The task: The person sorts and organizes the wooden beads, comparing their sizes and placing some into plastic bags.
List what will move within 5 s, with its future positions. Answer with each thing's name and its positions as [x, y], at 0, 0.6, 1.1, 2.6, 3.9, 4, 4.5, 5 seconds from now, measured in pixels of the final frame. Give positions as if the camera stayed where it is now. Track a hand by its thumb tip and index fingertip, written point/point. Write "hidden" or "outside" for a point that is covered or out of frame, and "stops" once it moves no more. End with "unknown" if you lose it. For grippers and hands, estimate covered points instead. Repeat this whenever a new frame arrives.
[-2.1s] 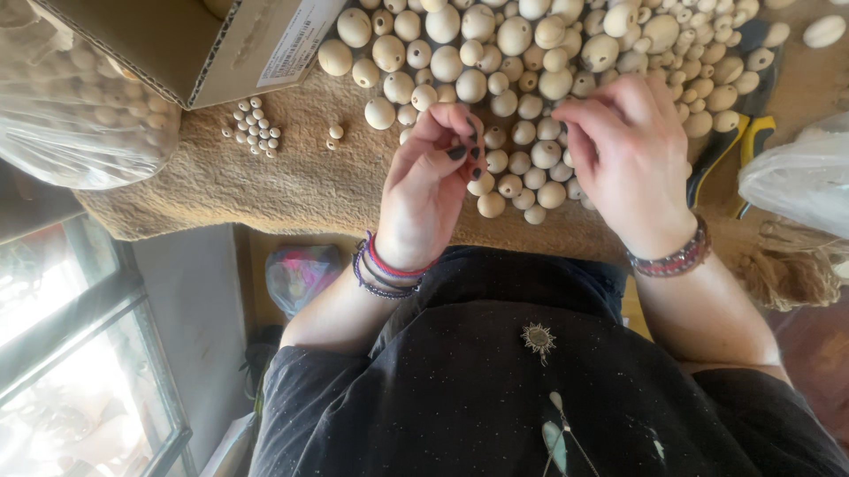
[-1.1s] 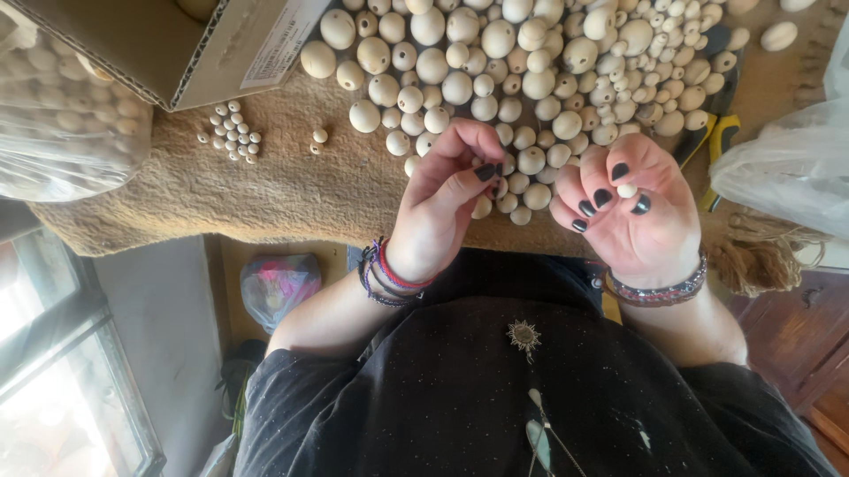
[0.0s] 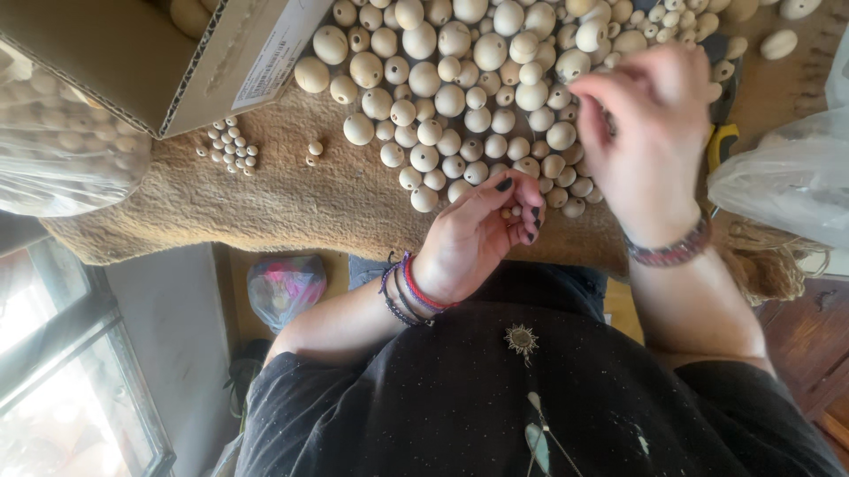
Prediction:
handful of tiny wooden beads: [513, 212] [498, 210] [496, 214] hidden [527, 187] [509, 188] hidden hidden
tiny wooden bead: hidden hidden [547, 73] [618, 194] [579, 184] [544, 172] hidden hidden
left hand: [507, 185]/[534, 202] [499, 192]/[520, 203] [496, 195]/[517, 207] [598, 219]/[607, 175] [509, 155]/[567, 152] [497, 146]/[554, 143] [224, 150]/[242, 134] [218, 140]/[216, 135]
right hand: [581, 87]/[583, 86] [543, 83]/[539, 68] [562, 75]/[551, 71] [621, 189]/[629, 186] [591, 169]/[627, 154] [558, 179]/[582, 150] [575, 201]/[601, 152] [633, 168]/[673, 112]

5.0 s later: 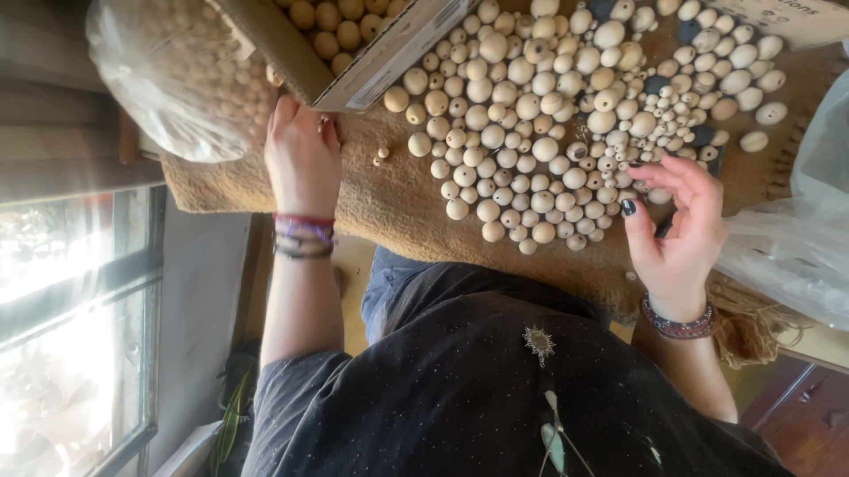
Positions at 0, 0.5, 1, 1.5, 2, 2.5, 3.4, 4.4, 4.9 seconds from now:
clear plastic bag with a few beads: [789, 258] [789, 258] [789, 258] [789, 258] [789, 258] [789, 258] [819, 252] stops
medium wooden bead: hidden hidden [603, 149] [627, 202] [673, 225] [719, 256] hidden hidden hidden
large wooden bead: hidden hidden hidden hidden hidden hidden hidden [627, 164] [647, 218]
left hand: [323, 128]/[324, 123] [559, 138]/[570, 136] [598, 153]/[611, 139] [636, 230]/[638, 195] [632, 239]/[640, 210] [632, 221]/[650, 210] [703, 274]/[819, 213] [620, 168]/[630, 151] [631, 233]/[652, 198]
right hand: [634, 197]/[666, 159] [650, 194]/[661, 170] [646, 195]/[657, 174] [627, 211]/[640, 196] [680, 238]/[671, 205] [723, 269]/[725, 253] [779, 267]/outside [659, 231]/[677, 217] [643, 228]/[662, 202]

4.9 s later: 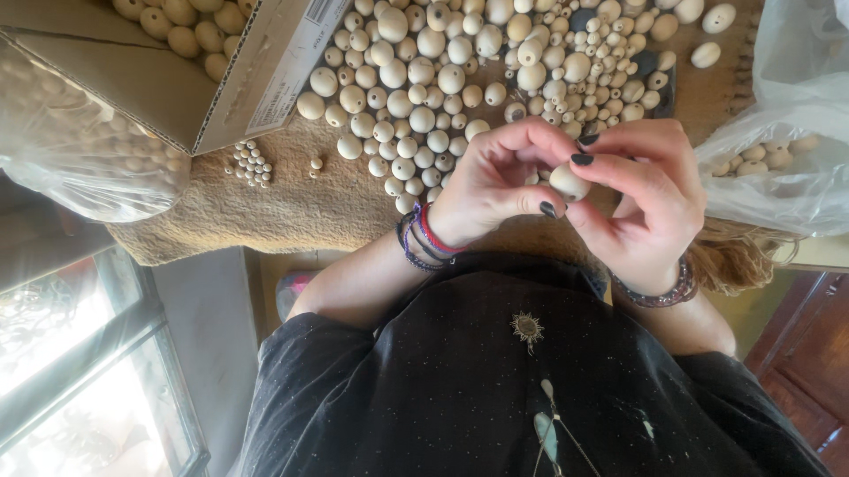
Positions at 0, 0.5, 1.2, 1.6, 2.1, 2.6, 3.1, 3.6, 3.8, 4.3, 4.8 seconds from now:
large wooden bead: hidden hidden hidden [458, 46] [493, 67] [525, 115] [540, 140] [533, 134] [611, 3] hidden hidden
left hand: [553, 203]/[571, 158] [579, 193]/[569, 158] [422, 85]/[425, 76] [450, 66]/[448, 35] [495, 84]/[491, 48] [533, 144]/[539, 95] [546, 162]/[537, 118] [540, 158]/[534, 106] [498, 127]/[497, 86] [432, 88]/[443, 63] [468, 44]/outside
right hand: [567, 194]/[581, 161] [578, 166]/[597, 151] outside [539, 163]/[529, 152] [542, 157]/[536, 141] [559, 152]/[568, 131] [539, 144]/[569, 112] [538, 125]/[537, 108] [618, 5]/outside [597, 25]/outside [532, 152]/[521, 124]

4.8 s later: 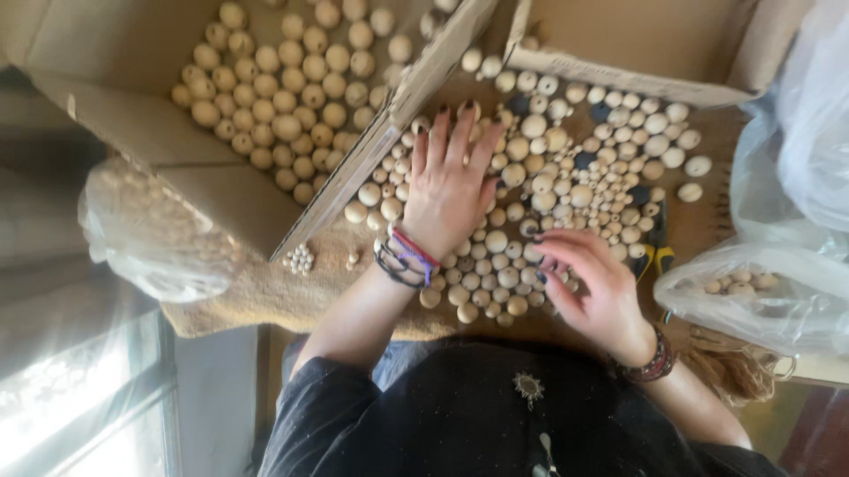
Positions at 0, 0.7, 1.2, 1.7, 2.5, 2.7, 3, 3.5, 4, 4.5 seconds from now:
large wooden bead: hidden hidden hidden hidden [554, 218] [559, 219] [580, 229] [645, 238] [711, 275] hidden
left hand: [490, 174]/[496, 123] [580, 7]/[584, 19] [424, 161]/[445, 152] [497, 128]/[504, 100] [533, 219]/[569, 187] [539, 219]/[566, 189] [560, 226]/[577, 203] [547, 228]/[571, 233] [544, 231]/[567, 232] [498, 181]/[520, 166]
right hand: [543, 268]/[535, 246] [581, 264]/[570, 238] [567, 262]/[556, 240] [565, 275]/[551, 254] [590, 262]/[601, 238] [590, 253]/[600, 224] [565, 234]/[581, 211] [634, 256]/[649, 218] [702, 285]/[715, 258] [696, 308]/[685, 286]

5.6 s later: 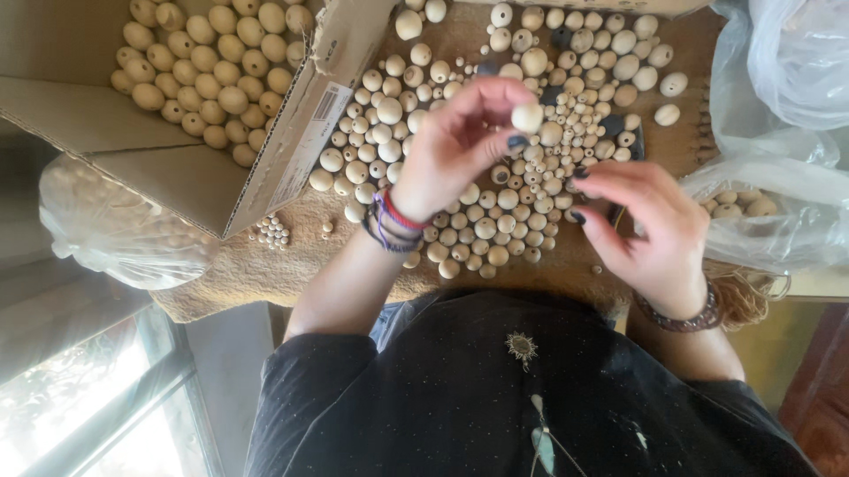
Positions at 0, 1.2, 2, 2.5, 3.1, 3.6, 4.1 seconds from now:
large pale wooden bead: [527, 117] [610, 193] [608, 178] outside hidden hidden hidden
large tan wooden bead: hidden [551, 211] [535, 166] hidden hidden hidden hidden
large tan wooden bead: hidden hidden hidden hidden hidden [546, 120] [595, 172]
left hand: [520, 135]/[526, 99] [545, 224]/[552, 145] [516, 174]/[548, 135] outside [498, 56]/[504, 26] [554, 126]/[547, 102] [536, 184]/[555, 148]
right hand: [577, 205]/[579, 185] [604, 202]/[614, 181] [615, 186]/[614, 159] outside [563, 163]/[544, 146] [561, 150]/[565, 121] [585, 186]/[599, 153]

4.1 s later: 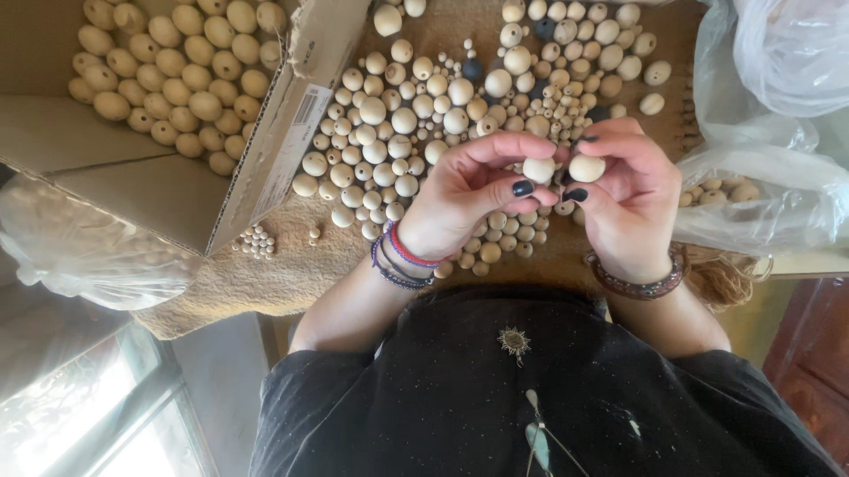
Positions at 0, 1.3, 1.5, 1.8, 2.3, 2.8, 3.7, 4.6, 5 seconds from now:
large tan wooden bead: [586, 167] [581, 184] [584, 161] [541, 150] hidden hidden hidden hidden hidden
large pale wooden bead: [539, 168] [545, 191] [548, 193] hidden hidden hidden hidden hidden hidden
left hand: [529, 182]/[546, 144] [551, 209]/[529, 120] [550, 207]/[552, 166] [554, 209]/[559, 183] [476, 186]/[486, 181] [419, 65]/[437, 48] [445, 59]/[462, 54] [534, 182]/[541, 159] [527, 182]/[537, 161]
right hand: [578, 182]/[589, 147] [597, 201]/[607, 145] [601, 168]/[580, 128] [560, 137]/[536, 123] outside [501, 202]/[480, 191] [522, 213]/[506, 195] [540, 186]/[566, 182] [592, 198]/[608, 169]

